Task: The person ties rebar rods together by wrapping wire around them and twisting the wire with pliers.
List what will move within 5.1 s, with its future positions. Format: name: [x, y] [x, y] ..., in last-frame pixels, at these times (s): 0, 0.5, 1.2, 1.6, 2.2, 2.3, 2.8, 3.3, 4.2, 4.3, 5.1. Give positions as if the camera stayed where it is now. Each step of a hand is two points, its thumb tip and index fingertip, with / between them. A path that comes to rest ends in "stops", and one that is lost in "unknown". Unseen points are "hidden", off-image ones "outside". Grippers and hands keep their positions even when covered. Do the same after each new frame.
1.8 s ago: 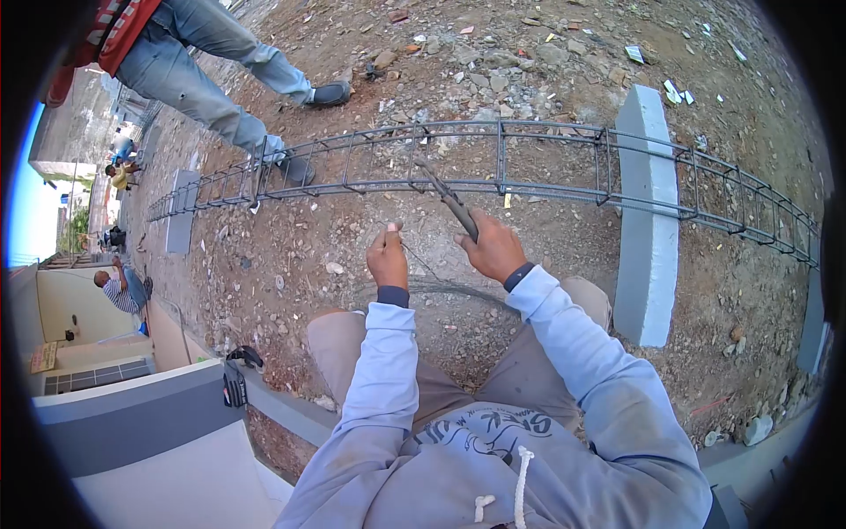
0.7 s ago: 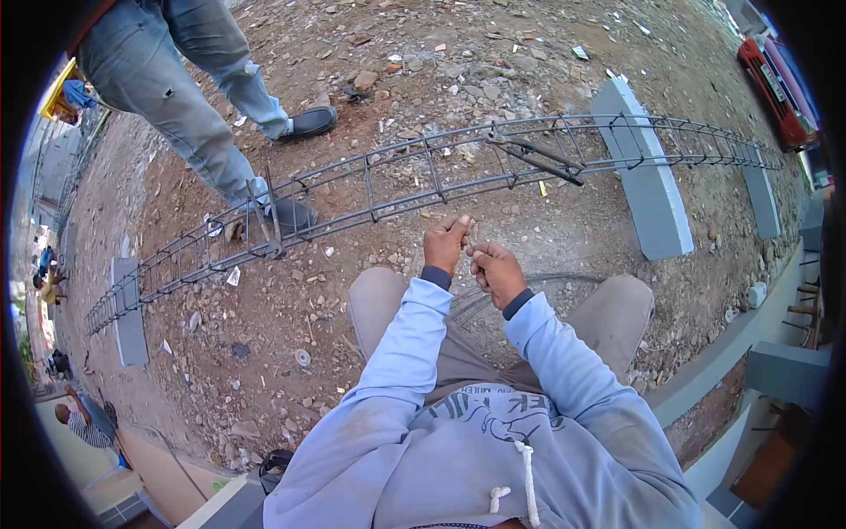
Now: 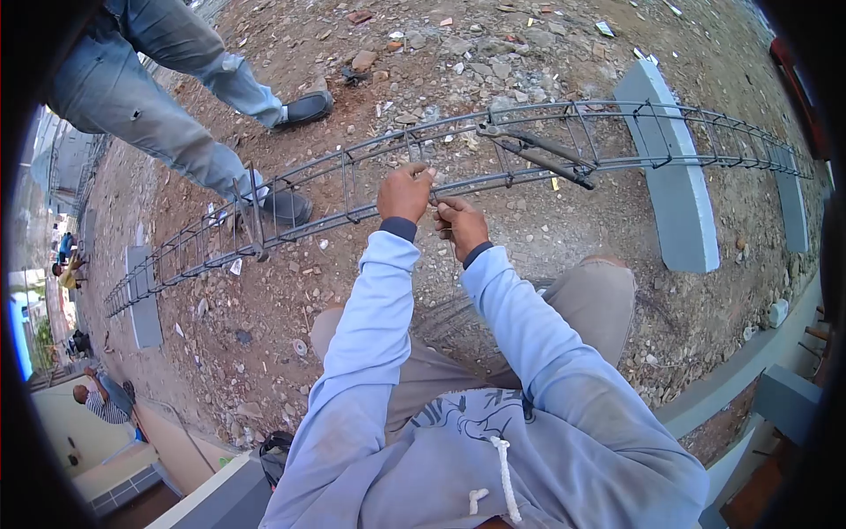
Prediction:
long-handled metal pliers: [534, 151] [534, 151] [534, 151] [534, 151] [534, 151] [534, 151] [534, 151] [534, 151] [553, 154] [531, 140] [485, 181]
thin tie wire: [434, 196] [426, 195] [420, 213] [423, 203] stops
left hand: [428, 174]/[416, 170] [418, 168]/[415, 182] [402, 213]/[409, 208] [413, 200]/[418, 198] [411, 197]/[417, 194] [407, 198]/[416, 195] [402, 189]/[411, 190] [415, 197]/[413, 190] [415, 196]/[415, 193] [418, 197]/[421, 199] [427, 209]/[437, 205]
right hand: [441, 207]/[435, 203] [435, 198]/[433, 207] [426, 204]/[429, 211] [425, 205]/[430, 212] [424, 207]/[429, 210] [425, 208]/[429, 209] [431, 211]/[431, 211] [436, 227]/[440, 225] [477, 168]/[486, 160] [525, 154]/[536, 124] [500, 203]/[501, 191]

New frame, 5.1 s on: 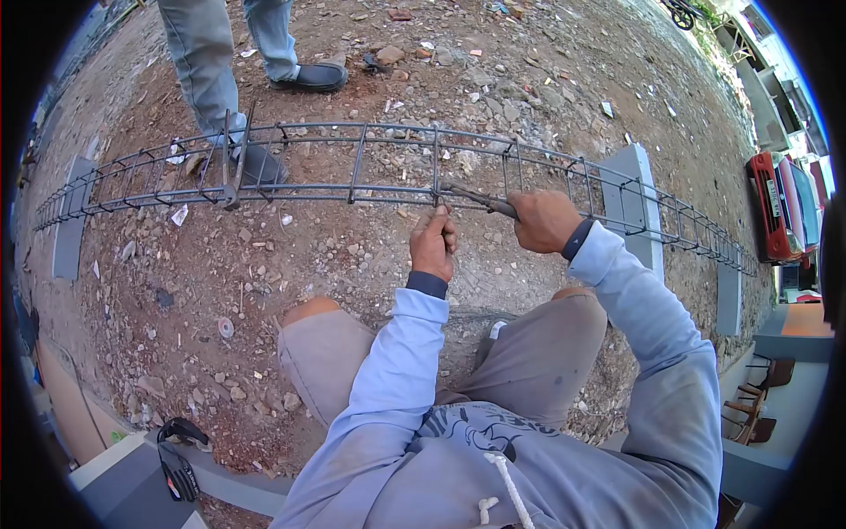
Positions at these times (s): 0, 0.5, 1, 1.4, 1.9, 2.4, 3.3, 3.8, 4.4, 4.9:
long-handled metal pliers: [492, 202] [482, 197] [479, 249] [459, 262] [460, 270] [452, 273] [447, 269] [442, 270] [448, 269] [436, 269]
left hand: [440, 209]/[448, 209] [441, 209]/[449, 209] [439, 209]/[457, 210] [457, 207]/[464, 219] [452, 210]/[466, 223] [455, 213]/[456, 229] [463, 212]/[460, 231] [458, 216]/[448, 243] [455, 216]/[463, 227] [452, 213]/[435, 239]
right hand: [522, 222]/[523, 212] [508, 210]/[504, 177] [475, 256]/[482, 267] [461, 282]/[483, 282] [483, 289]/[460, 302] [451, 308]/[463, 313] [437, 312]/[458, 307] [443, 297]/[448, 301] [448, 301]/[448, 316] [437, 300]/[443, 298]

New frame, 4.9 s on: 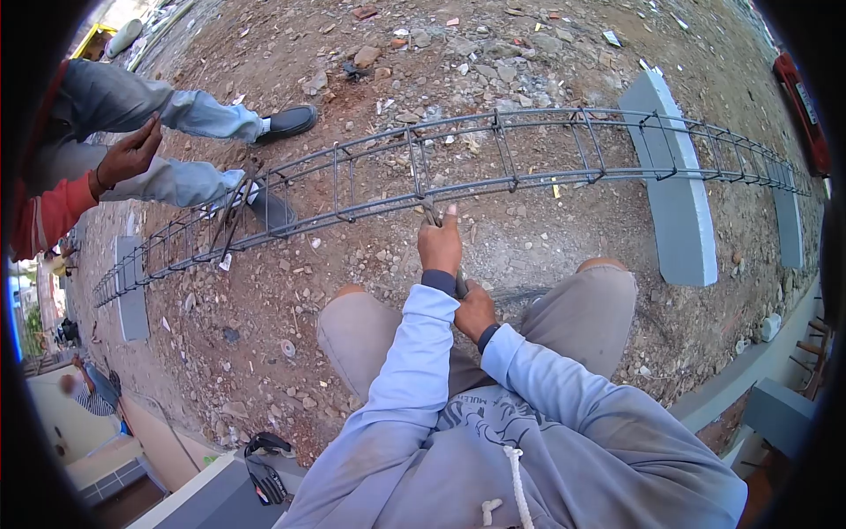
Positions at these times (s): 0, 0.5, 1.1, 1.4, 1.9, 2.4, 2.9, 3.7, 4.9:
long-handled metal pliers: [451, 264] [446, 271] [455, 267] [445, 272] [443, 269] [450, 252] [427, 193] [429, 180] [429, 180]
thin tie wire: [426, 202] [425, 207] [426, 202] [429, 206] [417, 230] [401, 228] [381, 231] [394, 238] [382, 246]
left hand: [449, 208]/[442, 235] [437, 214]/[446, 231] [455, 209]/[444, 226] [436, 210]/[448, 221] [423, 232]/[423, 234] [402, 225]/[407, 225] [376, 230]/[380, 228] [377, 229]/[380, 231] [368, 234]/[370, 234]
right hand: [453, 297]/[461, 292] [443, 301]/[436, 319] [448, 296]/[457, 300] [441, 301]/[437, 314] [445, 313]/[446, 305] [468, 287]/[458, 277] [464, 207]/[460, 197] [407, 238]/[402, 221] [391, 255]/[386, 260]

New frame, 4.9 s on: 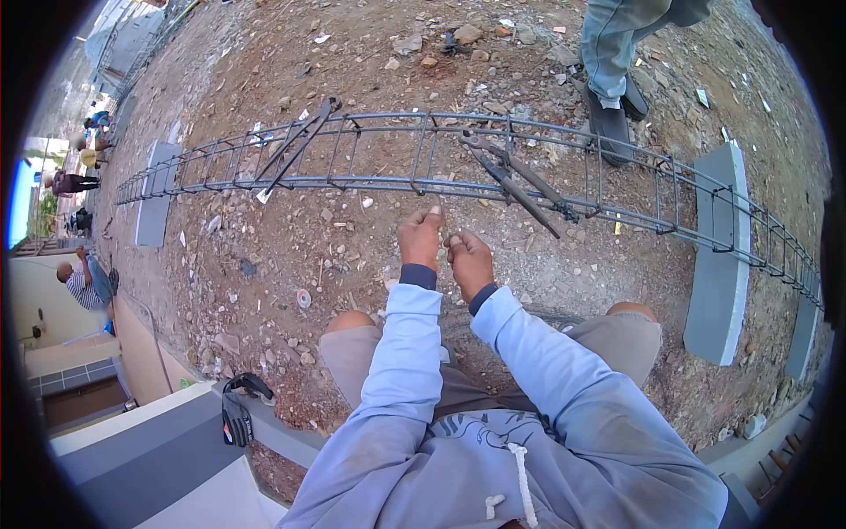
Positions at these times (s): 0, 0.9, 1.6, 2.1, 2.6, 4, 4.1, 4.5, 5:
thin tie wire: [446, 227] [417, 185] [411, 183] [408, 186] [412, 189] [422, 185] [419, 187] [414, 184] [408, 184]
left hand: [436, 211]/[437, 212] [420, 158]/[407, 159] [411, 171]/[404, 168] [403, 183]/[403, 184] [406, 186]/[410, 184] [415, 187]/[419, 186] [412, 183]/[415, 185] [397, 180]/[401, 186] [399, 180]/[410, 180]
right hand: [452, 241]/[445, 243] [419, 195]/[415, 195] [403, 200]/[416, 200] [408, 194]/[429, 200] [413, 187]/[431, 181] [429, 193]/[433, 186] [423, 195]/[429, 187] [425, 184]/[435, 181] [410, 176]/[424, 169]

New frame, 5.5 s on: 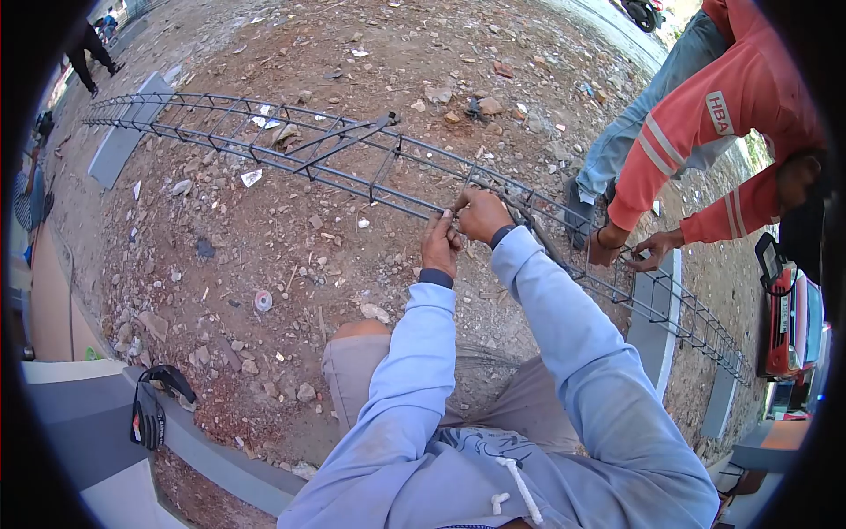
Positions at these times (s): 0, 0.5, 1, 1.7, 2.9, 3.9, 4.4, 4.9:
long-handled metal pliers: [531, 227] [531, 227] [529, 227] [525, 226] [492, 213] [460, 274] [453, 282] [462, 267]
left hand: [447, 213]/[451, 213] [445, 209]/[453, 213] [451, 210]/[453, 214] [447, 213]/[454, 215] [456, 220]/[451, 216] [445, 209]/[463, 229] [463, 220]/[469, 236] [462, 218]/[467, 242]
right hand: [458, 213]/[459, 211] [459, 229]/[468, 223] [472, 214]/[481, 212] [543, 258]/[551, 240] [530, 223]/[534, 218] [455, 293]/[450, 297] [446, 295]/[445, 311] [457, 311]/[472, 307]

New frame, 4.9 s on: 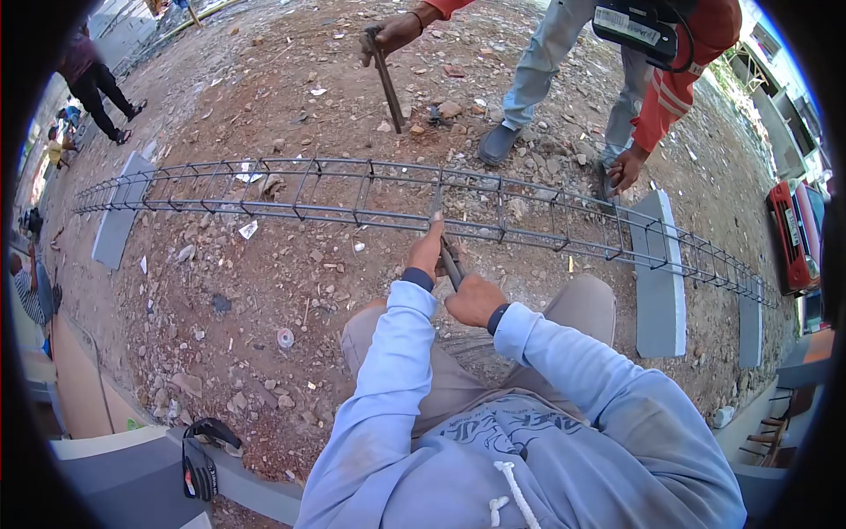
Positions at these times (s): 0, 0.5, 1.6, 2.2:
long-handled metal pliers: [449, 262] [447, 277] [448, 271] [446, 282]
left hand: [439, 218]/[450, 238] [444, 229]/[452, 235] [440, 220]/[459, 227] [449, 236]/[439, 247]
right hand: [452, 301]/[467, 294] [446, 290]/[441, 310] [443, 294]/[435, 302] [435, 294]/[439, 304]

